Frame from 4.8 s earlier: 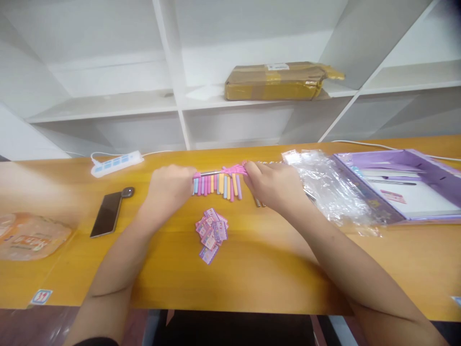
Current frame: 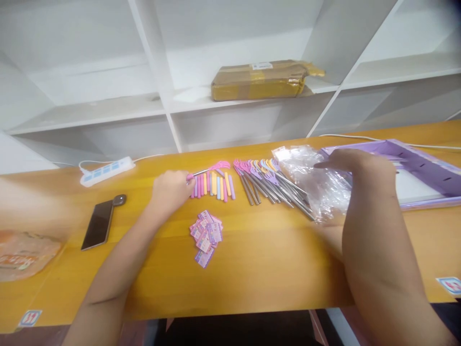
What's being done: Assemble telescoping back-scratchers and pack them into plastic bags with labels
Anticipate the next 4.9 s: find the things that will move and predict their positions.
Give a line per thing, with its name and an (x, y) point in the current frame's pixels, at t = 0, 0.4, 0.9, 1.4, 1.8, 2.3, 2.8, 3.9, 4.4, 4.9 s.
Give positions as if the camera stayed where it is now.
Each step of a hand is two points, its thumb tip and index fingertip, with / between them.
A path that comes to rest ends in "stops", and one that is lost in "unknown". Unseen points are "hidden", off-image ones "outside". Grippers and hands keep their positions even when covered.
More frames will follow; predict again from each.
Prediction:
pink telescoping back-scratcher: (197, 174) (199, 174) (202, 166) (238, 173) (227, 166) (287, 130) (247, 195) (236, 190) (231, 183) (213, 172)
clear plastic bag: (316, 181) (316, 180) (350, 146) (226, 189) (197, 175) (163, 155) (107, 153) (128, 151) (138, 153) (151, 156)
left hand: (188, 180)/(184, 189) (188, 180)/(184, 190) (196, 182)/(200, 185) (245, 226)/(235, 216) (235, 192)/(233, 194) (219, 179)/(213, 171) (165, 150)/(149, 150) (196, 163)/(182, 163) (208, 172)/(195, 166) (192, 159)/(183, 156)
right hand: (302, 138)/(311, 153) (312, 162)/(329, 169) (348, 129)/(350, 118) (224, 192)/(215, 167) (233, 165)/(233, 170) (280, 126)/(271, 123) (257, 200)/(243, 204) (235, 193)/(223, 167) (231, 186)/(226, 164) (231, 177)/(229, 174)

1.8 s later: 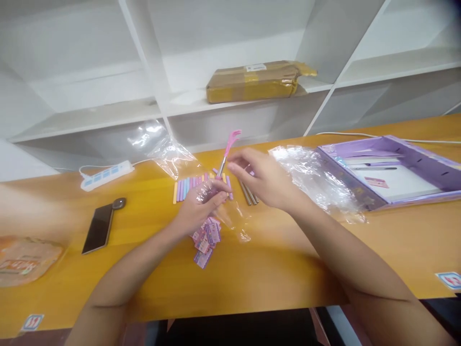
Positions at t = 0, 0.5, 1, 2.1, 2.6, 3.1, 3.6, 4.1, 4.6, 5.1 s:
pink telescoping back-scratcher: (221, 168) (275, 131) (239, 196) (230, 191) (225, 184) (206, 174) (185, 167) (178, 167) (179, 173) (179, 171)
clear plastic bag: (191, 178) (157, 160) (102, 160) (122, 158) (130, 159) (144, 162) (146, 162) (144, 163) (153, 166) (168, 166)
left hand: (229, 193)/(228, 195) (213, 180)/(207, 173) (158, 155)/(143, 155) (188, 166)/(176, 167) (200, 174)/(189, 169) (184, 163)/(177, 160) (186, 163)/(180, 165) (183, 163)/(182, 164) (199, 174)/(197, 177) (206, 177)/(203, 177)
right hand: (226, 167)/(227, 172) (268, 128)/(261, 125) (248, 200)/(236, 205) (229, 194)/(217, 169) (224, 187)/(220, 166) (223, 179)/(223, 176) (226, 180)/(223, 172) (229, 178)/(236, 172) (228, 204)/(237, 181) (233, 225)/(223, 184)

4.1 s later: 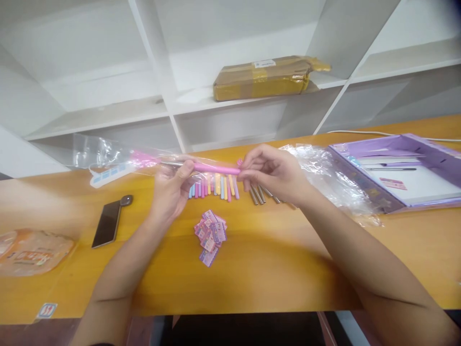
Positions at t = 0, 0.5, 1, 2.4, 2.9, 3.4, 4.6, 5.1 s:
pink telescoping back-scratcher: (187, 164) (188, 170) (188, 168) (191, 170) (187, 169) (189, 174) (188, 173) (168, 186)
clear plastic bag: (155, 160) (163, 163) (177, 163) (179, 163) (172, 159) (174, 162) (169, 160) (146, 189)
left hand: (192, 160)/(191, 161) (209, 172)/(205, 175) (215, 174)/(211, 175) (237, 204)/(236, 195) (235, 203)/(228, 185) (232, 205)/(233, 192) (231, 206)/(232, 197) (225, 189)/(212, 181)
right hand: (238, 176)/(245, 171) (238, 203)/(246, 180) (242, 224)/(232, 182) (230, 192)/(233, 192) (226, 198)/(235, 191) (222, 197)/(235, 210) (222, 189)/(226, 206) (223, 186)/(221, 182)

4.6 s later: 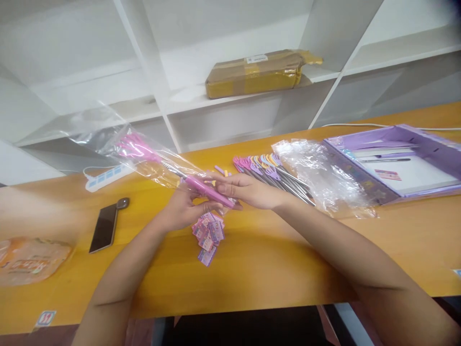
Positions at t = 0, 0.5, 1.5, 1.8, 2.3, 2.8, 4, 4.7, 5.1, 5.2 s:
pink telescoping back-scratcher: (180, 174) (160, 188) (222, 268) (233, 284) (226, 280) (229, 283) (232, 283) stops
clear plastic bag: (160, 161) (137, 192) (221, 259) (232, 274) (224, 270) (228, 274) (230, 272) stops
pink and purple label card: hidden hidden hidden hidden (234, 210) (235, 240) (229, 212) (224, 214) stops
left hand: (225, 206)/(225, 196) (218, 189)/(206, 181) (225, 236)/(219, 232) (226, 245)/(231, 248) (210, 229)/(207, 213) (211, 230)/(211, 228) (218, 246)/(222, 216) (214, 254)/(221, 215) (213, 250)/(222, 214) (208, 244)/(219, 211)
right hand: (215, 189)/(220, 206) (216, 186)/(214, 182) (226, 231)/(231, 235) (225, 234)/(225, 227) (234, 208)/(239, 213) (241, 246)/(237, 247) (234, 215)/(227, 203) (233, 215)/(228, 211) (231, 210)/(223, 208) (230, 210)/(224, 209)

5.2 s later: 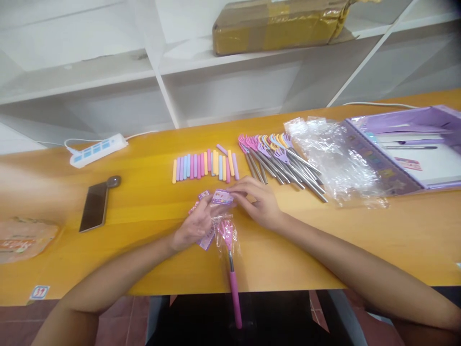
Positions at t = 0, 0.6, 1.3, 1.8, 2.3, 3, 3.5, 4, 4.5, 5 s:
clear plastic bag: (231, 259) (232, 261) (232, 261) (233, 264) (235, 262) (230, 266) (227, 267) (228, 268) stops
pink and purple label card: (223, 198) (225, 195) (222, 209) (223, 211) (227, 208) (222, 215) (220, 215) (223, 213) (224, 215) (226, 218)
left hand: (207, 232)/(220, 195) (199, 219)/(222, 197) (200, 218)/(226, 192) (203, 223)/(227, 193) (215, 227)/(220, 186) (216, 223)/(229, 217) (218, 215)/(225, 220) unknown
right hand: (233, 194)/(226, 193) (235, 192)/(231, 192) (232, 207)/(222, 203) (234, 212)/(224, 209) (234, 196)/(233, 197) (231, 219)/(226, 215) (231, 225)/(223, 217) (219, 217)/(228, 221) (222, 223)/(230, 225) (226, 226)/(231, 227)

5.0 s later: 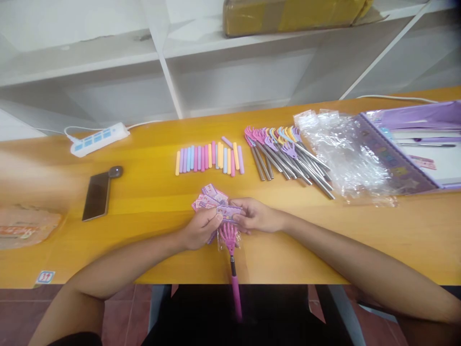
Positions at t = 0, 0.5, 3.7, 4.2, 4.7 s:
pink telescoping back-scratcher: (233, 270) (235, 266) hidden (401, 137) (401, 137)
clear plastic bag: (233, 262) (234, 262) outside stops
left hand: (224, 213)/(218, 230) (223, 215)/(226, 233) (220, 217)/(222, 229) (174, 167)/(176, 166) (175, 164)/(172, 159)
right hand: (230, 219)/(235, 220) (243, 255)/(239, 249) unknown

